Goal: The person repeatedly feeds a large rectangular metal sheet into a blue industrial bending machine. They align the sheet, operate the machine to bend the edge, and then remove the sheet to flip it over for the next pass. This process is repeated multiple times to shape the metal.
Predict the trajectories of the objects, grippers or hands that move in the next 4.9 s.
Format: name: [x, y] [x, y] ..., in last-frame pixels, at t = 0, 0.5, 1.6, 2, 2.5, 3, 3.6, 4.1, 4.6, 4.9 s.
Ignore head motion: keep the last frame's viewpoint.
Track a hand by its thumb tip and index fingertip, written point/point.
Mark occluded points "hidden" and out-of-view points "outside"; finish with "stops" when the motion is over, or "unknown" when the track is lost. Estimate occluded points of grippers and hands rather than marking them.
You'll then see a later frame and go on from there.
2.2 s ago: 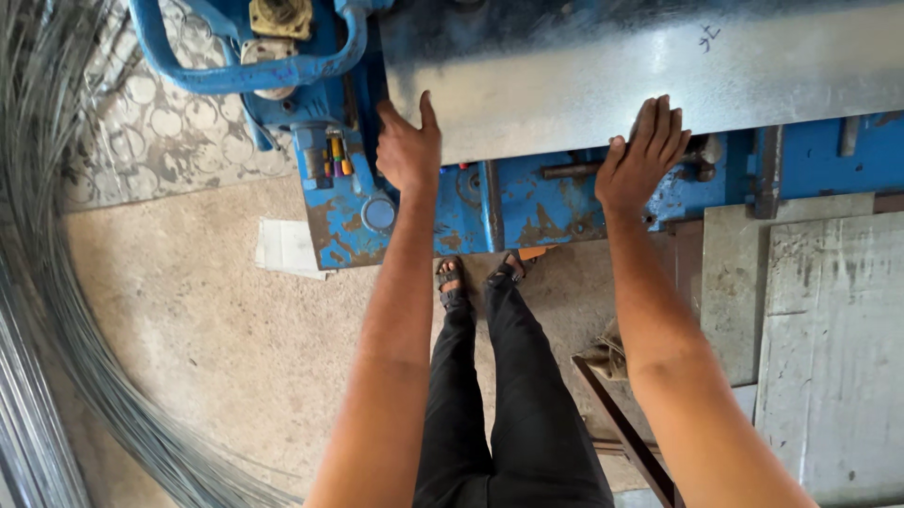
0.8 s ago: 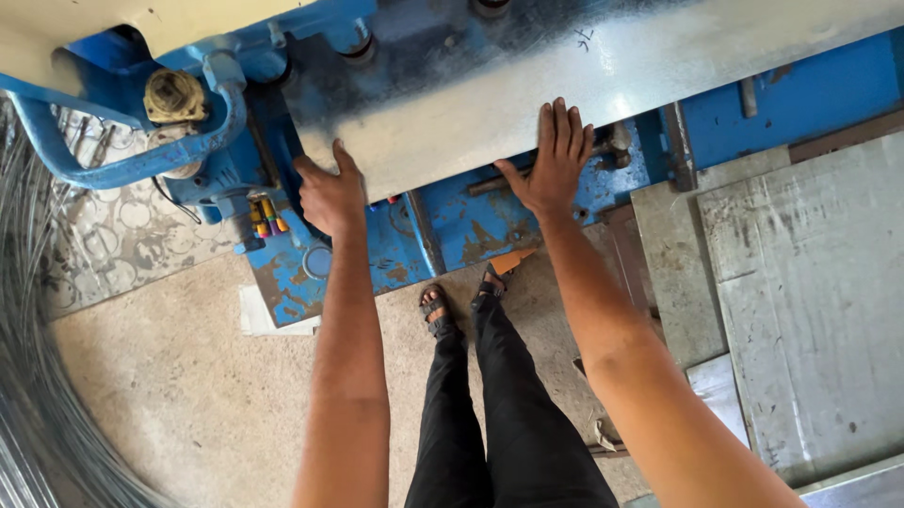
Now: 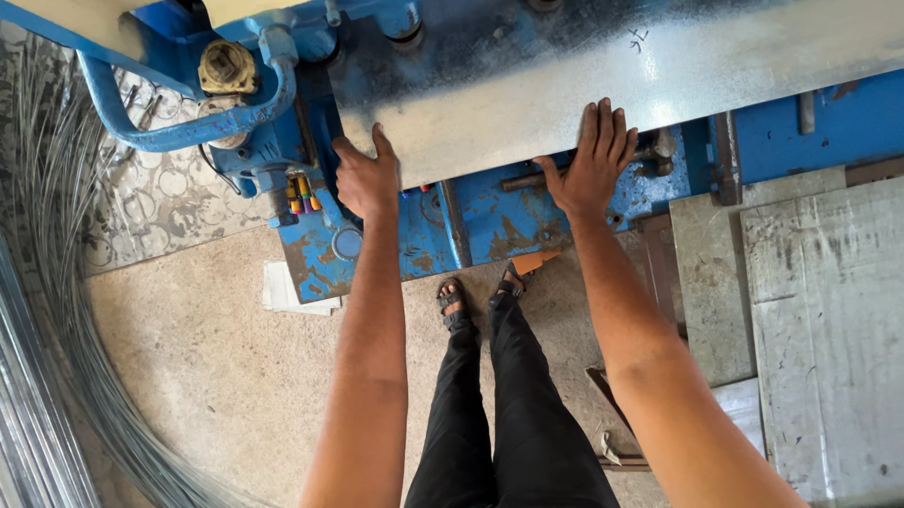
long metal sheet with handwritten mark: [621, 78] [611, 78] [599, 86] [625, 51] [619, 57] [611, 56] [570, 68] [596, 64] [608, 65] [621, 65]
left hand: [380, 125]/[347, 147] [381, 123]/[345, 139] [356, 126]/[345, 110] [355, 121]/[341, 104] [354, 123]/[341, 107] [352, 123]/[341, 103] [357, 119]/[346, 132] [360, 116]/[354, 141] stops

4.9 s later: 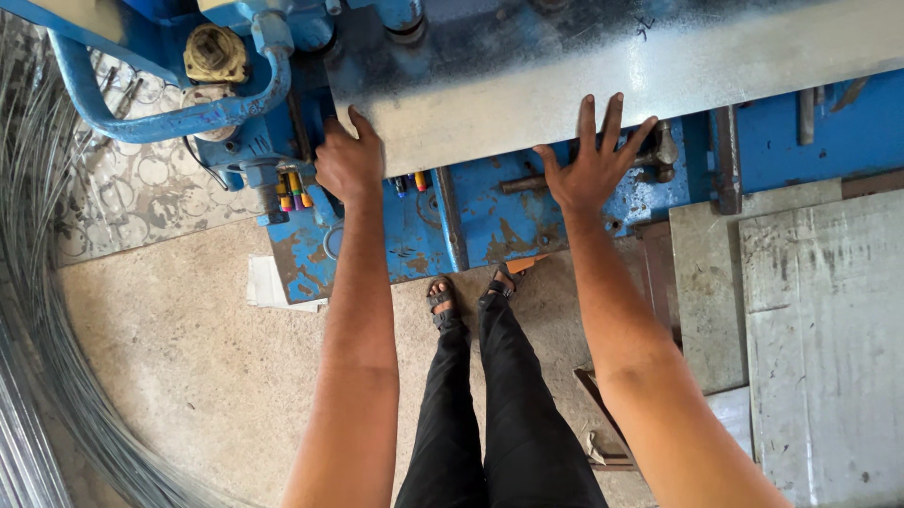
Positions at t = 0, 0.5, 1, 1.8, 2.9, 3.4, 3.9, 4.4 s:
long metal sheet with handwritten mark: [621, 68] [617, 65] [615, 66] [758, 50] outside hidden hidden hidden
left hand: [355, 108]/[346, 134] [353, 108]/[346, 135] [355, 106]/[348, 133] [351, 110]/[333, 130] [642, 446]/[638, 424] [444, 507]/[442, 489] [333, 498]/[338, 485] outside/[384, 500]
right hand: [535, 147]/[589, 99] [534, 148]/[587, 97] [535, 148]/[587, 99] [550, 170]/[603, 118] outside outside outside outside

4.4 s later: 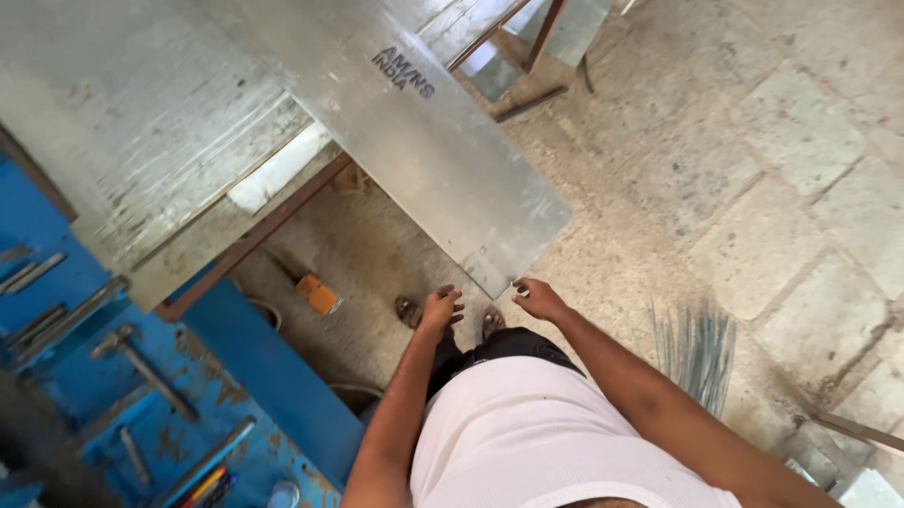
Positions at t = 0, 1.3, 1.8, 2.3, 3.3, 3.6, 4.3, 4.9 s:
long metal sheet stamped AM/NS INDIA: [395, 99] [444, 20] [421, 20] [432, 46] [286, 134] [115, 254] outside [70, 281]
left hand: [458, 287]/[455, 283] [485, 239]/[471, 243] [477, 248]/[472, 262] [485, 253]/[466, 256] [393, 314]/[404, 321] [284, 386]/[299, 390] [319, 411]/[308, 417] [359, 357]/[336, 350]
right hand: [511, 294]/[513, 279] [551, 194]/[565, 183] [540, 197]/[551, 193] [554, 183]/[559, 167] [502, 233]/[508, 237] [412, 300]/[424, 301] [328, 363]/[338, 361] [287, 241]/[296, 240]

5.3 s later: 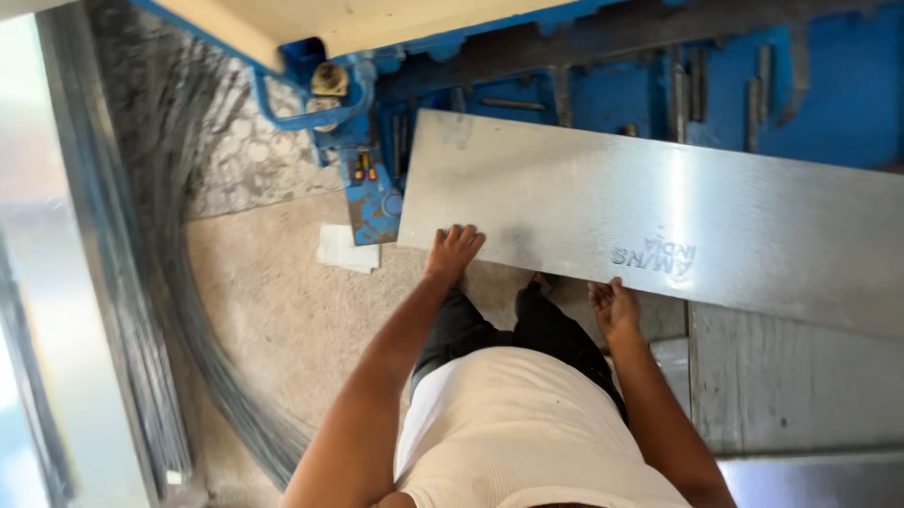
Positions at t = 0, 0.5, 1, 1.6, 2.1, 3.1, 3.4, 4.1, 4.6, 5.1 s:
long metal sheet stamped AM/NS INDIA: [664, 219] [680, 201] [660, 143] [643, 122] [597, 100] [560, 98] [566, 95] [571, 78] [572, 78] [581, 80]
left hand: [467, 247]/[477, 236] [482, 262]/[485, 244] [422, 225]/[421, 240] [429, 221]/[423, 229] [426, 148]/[420, 163] [431, 119]/[417, 128] [434, 121]/[417, 131] [425, 85]/[408, 91] [423, 87]/[414, 102] [425, 87]/[416, 104]
right hand: [616, 271]/[605, 275] [637, 265]/[632, 270] [642, 214]/[637, 221] [557, 213]/[556, 218] [556, 141]/[553, 153] [538, 131]/[541, 95] [541, 123]/[549, 95] stops

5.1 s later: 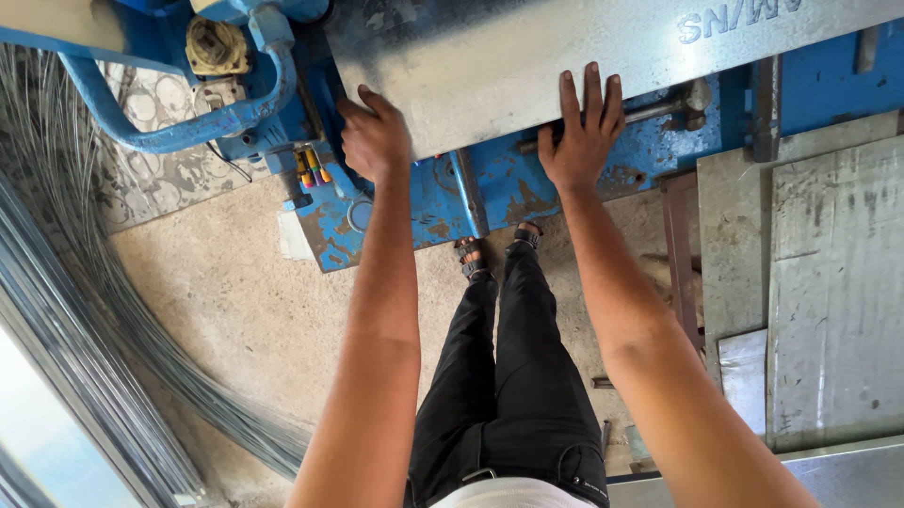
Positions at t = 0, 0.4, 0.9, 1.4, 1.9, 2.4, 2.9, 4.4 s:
long metal sheet stamped AM/NS INDIA: [614, 45] [635, 39] [671, 0] outside outside outside [624, 7] [609, 21]
left hand: [362, 86]/[356, 107] [365, 84]/[355, 104] [363, 82]/[354, 105] [362, 81]/[350, 97] [363, 79]/[351, 99] [364, 76]/[353, 84] [370, 74]/[353, 71] [364, 64]/[340, 52]
right hand: [550, 118]/[565, 75] [555, 122]/[570, 74] [551, 117]/[565, 67] [550, 114]/[565, 63] [545, 110]/[563, 61] [525, 114]/[566, 63] [512, 119]/[563, 61] [516, 109]/[580, 49]

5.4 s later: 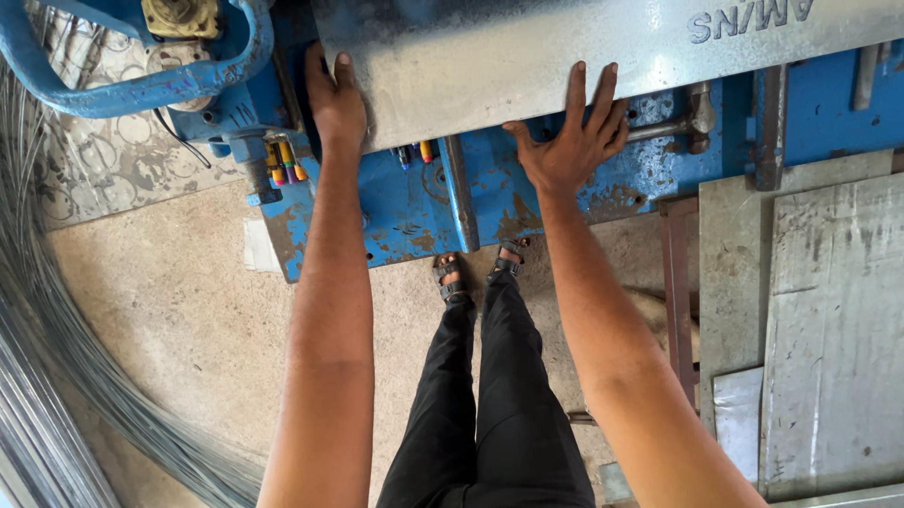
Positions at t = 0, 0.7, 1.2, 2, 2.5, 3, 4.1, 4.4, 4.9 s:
long metal sheet stamped AM/NS INDIA: [614, 45] [607, 48] [607, 52] [589, 48] [607, 22] outside outside outside outside
left hand: [342, 58]/[319, 42] [341, 57]/[317, 40] [342, 59]/[323, 39] [353, 57]/[343, 82] [354, 56]/[343, 81] [352, 56]/[341, 83] [354, 50]/[339, 74] [353, 49]/[337, 74] [387, 65]/[368, 82]
right hand: [507, 125]/[579, 67] [506, 123]/[577, 66] [506, 123]/[577, 66] [508, 120]/[579, 66] [507, 115]/[579, 61] [508, 111]/[579, 54] [510, 109]/[581, 50] [508, 108]/[580, 50] [554, 150]/[610, 93]

